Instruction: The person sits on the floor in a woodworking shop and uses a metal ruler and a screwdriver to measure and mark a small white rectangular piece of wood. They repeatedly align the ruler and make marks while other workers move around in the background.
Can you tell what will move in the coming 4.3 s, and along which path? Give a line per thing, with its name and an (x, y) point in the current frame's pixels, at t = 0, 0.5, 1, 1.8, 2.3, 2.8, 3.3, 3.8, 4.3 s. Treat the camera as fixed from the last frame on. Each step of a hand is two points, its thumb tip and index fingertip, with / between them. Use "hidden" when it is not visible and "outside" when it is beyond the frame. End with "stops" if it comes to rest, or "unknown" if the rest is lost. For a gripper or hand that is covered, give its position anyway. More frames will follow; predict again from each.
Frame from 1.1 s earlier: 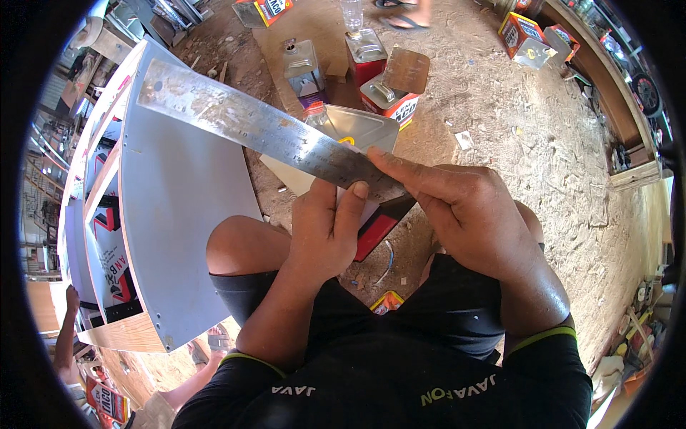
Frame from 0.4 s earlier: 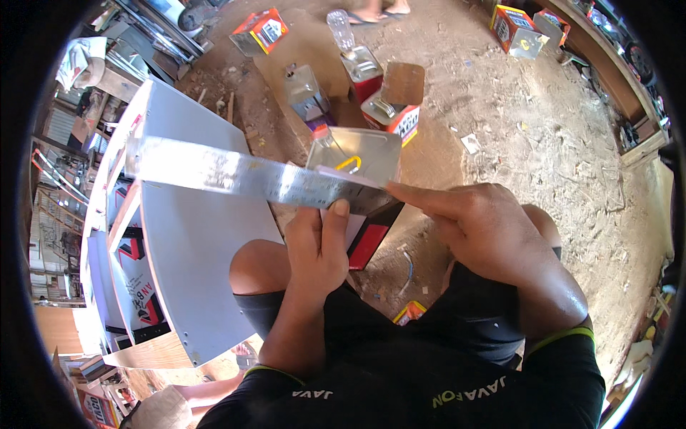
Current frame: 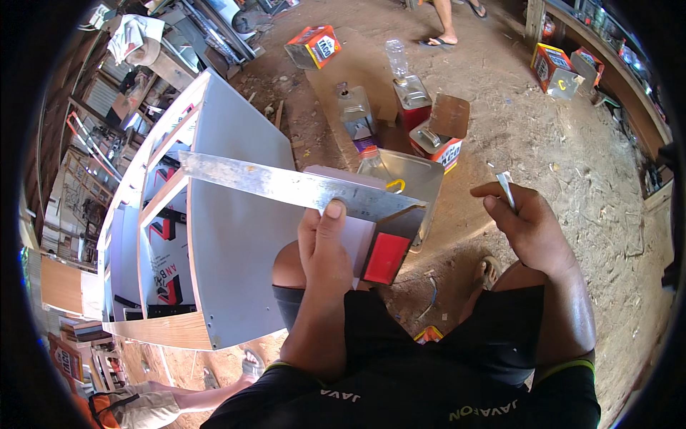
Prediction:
metal try square ruler with red handle: (332, 195) (339, 194) (387, 122) (411, 121) (402, 141) (403, 146) (400, 145) (410, 153) (394, 170)
small white rectangular wood piece: (354, 231) (357, 231) (347, 217) (322, 219) (309, 227) (303, 234) (297, 239) (308, 230) (316, 224)
screwdriver with orange and black handle: (510, 199) (464, 231) (486, 224) (490, 216) (480, 220) (475, 225) (476, 226) (469, 225) (436, 238)
left hand: (330, 204)/(341, 186) (329, 202)/(351, 190) (313, 203)/(353, 194) (286, 200)/(336, 200) (272, 202)/(326, 211) (266, 208)/(313, 213) (262, 210)/(307, 216) (278, 203)/(322, 205) (294, 197)/(325, 201)
right hand: (490, 202)/(480, 195) (416, 243)/(419, 249) (478, 163)/(493, 194) (481, 153)/(495, 172) (465, 163)/(481, 180) (461, 166)/(477, 183) (462, 166)/(479, 184) (448, 172)/(465, 187) (419, 191)/(426, 205)

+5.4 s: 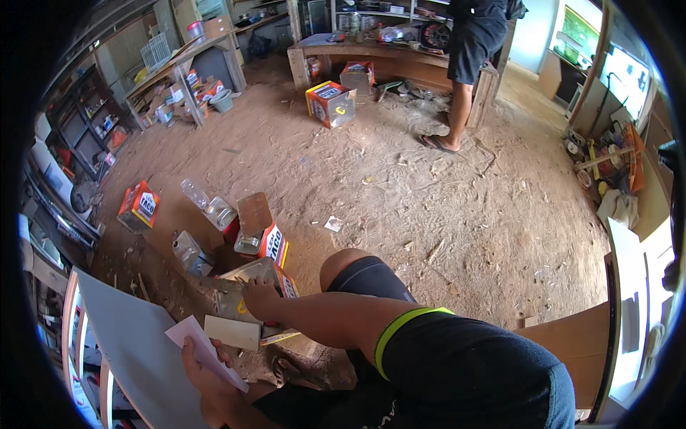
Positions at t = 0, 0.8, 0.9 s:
small white rectangular wood piece: (205, 351) (257, 295) (253, 295)
left hand: (182, 338)/(202, 339) (258, 300)/(271, 304) (255, 298)/(266, 303)
right hand: (254, 303)/(248, 288) (288, 273)/(294, 262) (288, 269)/(297, 261)

